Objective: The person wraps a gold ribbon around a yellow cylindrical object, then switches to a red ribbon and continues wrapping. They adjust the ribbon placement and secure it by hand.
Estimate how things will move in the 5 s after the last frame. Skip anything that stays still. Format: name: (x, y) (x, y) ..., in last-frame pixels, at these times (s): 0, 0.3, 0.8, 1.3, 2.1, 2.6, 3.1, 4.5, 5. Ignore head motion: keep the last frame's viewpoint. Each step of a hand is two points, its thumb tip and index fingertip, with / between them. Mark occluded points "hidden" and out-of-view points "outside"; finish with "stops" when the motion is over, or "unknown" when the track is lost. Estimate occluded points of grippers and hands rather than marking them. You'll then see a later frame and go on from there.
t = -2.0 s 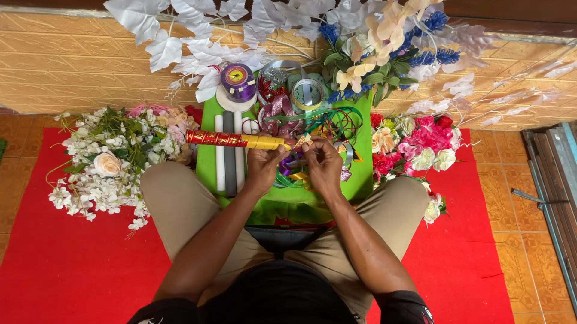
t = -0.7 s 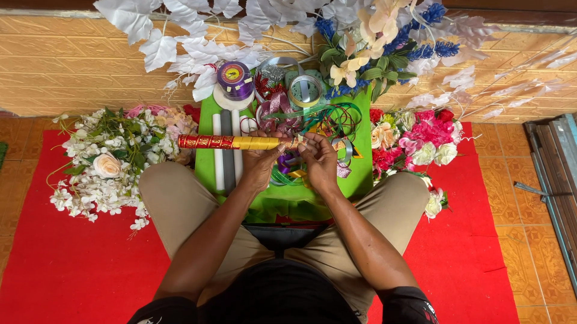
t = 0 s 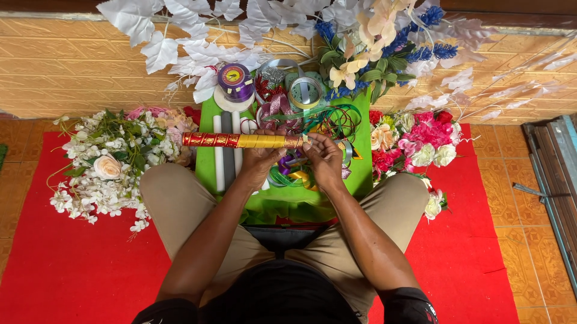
gray tube wrapped in red and gold ribbon: (244, 141) (250, 134) (241, 124) (254, 110) (311, 137) (311, 135) (309, 135) (268, 120) (263, 128)
glittery red-gold ribbon: (294, 141) (291, 141) (279, 147) (273, 160) (291, 184) (301, 178) (290, 178) stops
left hand: (286, 150)/(271, 134) (286, 149)/(277, 133) (284, 145)/(275, 128) (276, 146)/(273, 131) (300, 189)/(303, 167) (299, 174)/(301, 156) (302, 175)/(302, 151) (274, 134)/(278, 140) (274, 138)/(274, 127)
right hand: (305, 146)/(308, 135) (305, 146)/(312, 134) (295, 153)/(301, 143) (290, 157)/(292, 146) (305, 148)/(306, 136) (303, 147)/(309, 135) (303, 148)/(307, 131) (293, 165)/(287, 154) (299, 163)/(291, 156)

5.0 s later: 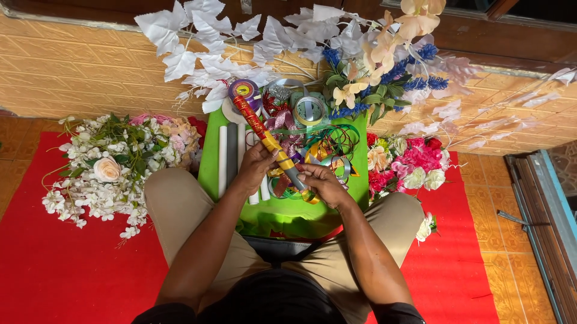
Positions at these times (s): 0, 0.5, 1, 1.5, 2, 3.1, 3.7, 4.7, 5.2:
left hand: (279, 150)/(279, 141) (273, 144)/(265, 138) (278, 148)/(267, 137) (270, 147)/(271, 141) (270, 147)/(268, 136) (272, 149)/(268, 141) (280, 152)/(275, 142) (282, 151)/(276, 139) (274, 147)/(270, 136)
right hand: (300, 176)/(292, 169) (310, 161)/(307, 166) (301, 164)/(307, 149) (299, 170)/(300, 158) (296, 171)/(298, 158) (292, 173)/(290, 156) (296, 170)/(298, 155) (294, 174)/(294, 155) (298, 169)/(303, 152)

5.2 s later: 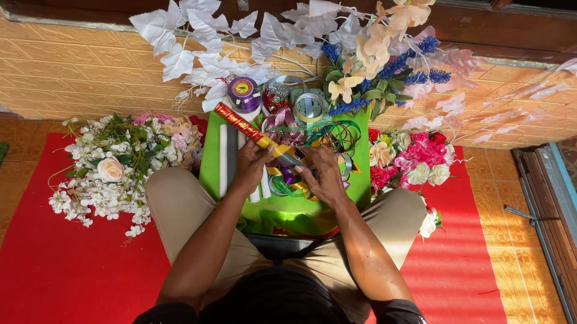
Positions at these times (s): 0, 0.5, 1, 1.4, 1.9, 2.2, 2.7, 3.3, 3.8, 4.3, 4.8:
gray tube wrapped in red and gold ribbon: (261, 139) (272, 139) (266, 141) (268, 139) (264, 138) stops
left hand: (274, 145)/(270, 134) (278, 147)/(281, 141) (275, 148)/(277, 139) (279, 150)/(279, 137) (278, 148)/(276, 142) (278, 148)/(276, 143) (279, 149)/(277, 136) (280, 148)/(277, 140) stops
right hand: (298, 167)/(303, 149) (294, 168)/(294, 151) (289, 170)/(291, 153) (289, 169)/(291, 152) stops

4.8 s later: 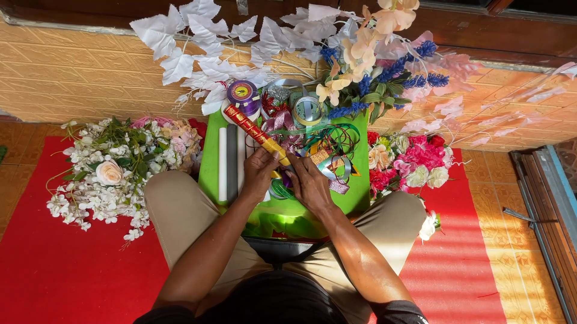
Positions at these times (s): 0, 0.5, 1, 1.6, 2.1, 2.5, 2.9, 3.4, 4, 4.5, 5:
gray tube wrapped in red and gold ribbon: (264, 140) (264, 144) (264, 144) (264, 143) (265, 143) (263, 143) (262, 142) (262, 143) (264, 143) (253, 137) (255, 141)
left hand: (278, 152)/(278, 145) (281, 153)/(278, 147) (276, 152)/(277, 144) (280, 155)/(277, 144) (284, 157)/(278, 145) (278, 154)/(277, 146) (273, 152)/(275, 147) (280, 158)/(273, 142) (283, 161)/(272, 138) (264, 141)/(254, 129) (267, 144)/(255, 131)
right hand: (290, 171)/(287, 153) (289, 173)/(286, 156) (290, 173)/(287, 156) (290, 172)/(287, 156) (290, 172)/(292, 152) (290, 171)/(289, 158) (292, 171)/(290, 158) (292, 171)/(292, 157) (294, 173)/(296, 155) (283, 180)/(287, 159) (288, 172)/(288, 166)

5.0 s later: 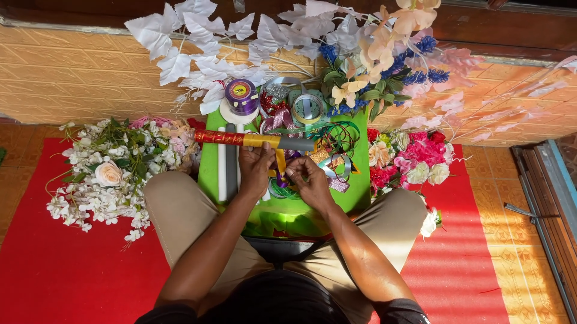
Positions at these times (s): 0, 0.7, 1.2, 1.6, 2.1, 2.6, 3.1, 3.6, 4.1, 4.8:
gray tube wrapped in red and gold ribbon: (254, 140) (258, 147) (259, 148) (259, 150) (267, 152) (268, 148) (267, 144) (259, 137) stops
left hand: (266, 143)/(254, 130) (272, 151)/(255, 137) (275, 148)/(259, 136) (279, 154)/(263, 141) (286, 159)/(270, 140) (285, 162)/(273, 139) (292, 165)/(277, 139) (283, 156)/(276, 139) (284, 157)/(279, 142) (285, 161)/(279, 142)
right hand: (287, 171)/(288, 165) (291, 172)/(282, 167) (294, 169)/(287, 166) (294, 166)/(294, 167) (303, 160)/(304, 165) (300, 162)/(304, 165) (304, 159)/(304, 164) (296, 166)/(293, 161) (286, 176)/(293, 163) (289, 174)/(293, 164)

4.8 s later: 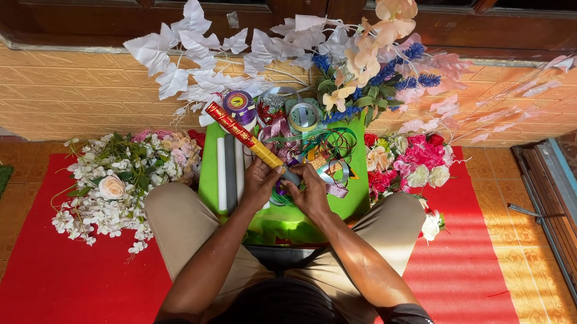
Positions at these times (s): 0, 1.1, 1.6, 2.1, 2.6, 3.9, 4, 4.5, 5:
gray tube wrapped in red and gold ribbon: (253, 144) (251, 137) (255, 134) (251, 125) (255, 127) (263, 130) (263, 131) (274, 139) (292, 149)
glittery red-gold ribbon: (317, 162) (317, 162) (317, 162) (317, 162) (293, 174) (295, 176) (300, 173) (318, 162) (313, 158)
left hand: (282, 168)/(276, 150) (272, 161)/(271, 145) (273, 161)/(274, 149) (262, 154)/(262, 143) (265, 156)/(264, 144) (270, 159)/(270, 148) (271, 158)/(272, 149) (281, 163)/(283, 157) (294, 175)/(299, 166)
right hand: (286, 180)/(290, 171) (285, 179)/(279, 169) (282, 181)/(278, 169) (310, 166)/(309, 152) (295, 180)/(293, 170) (303, 170)/(300, 169) (314, 160)/(310, 157) (328, 155)/(328, 153) (326, 154)/(325, 151)

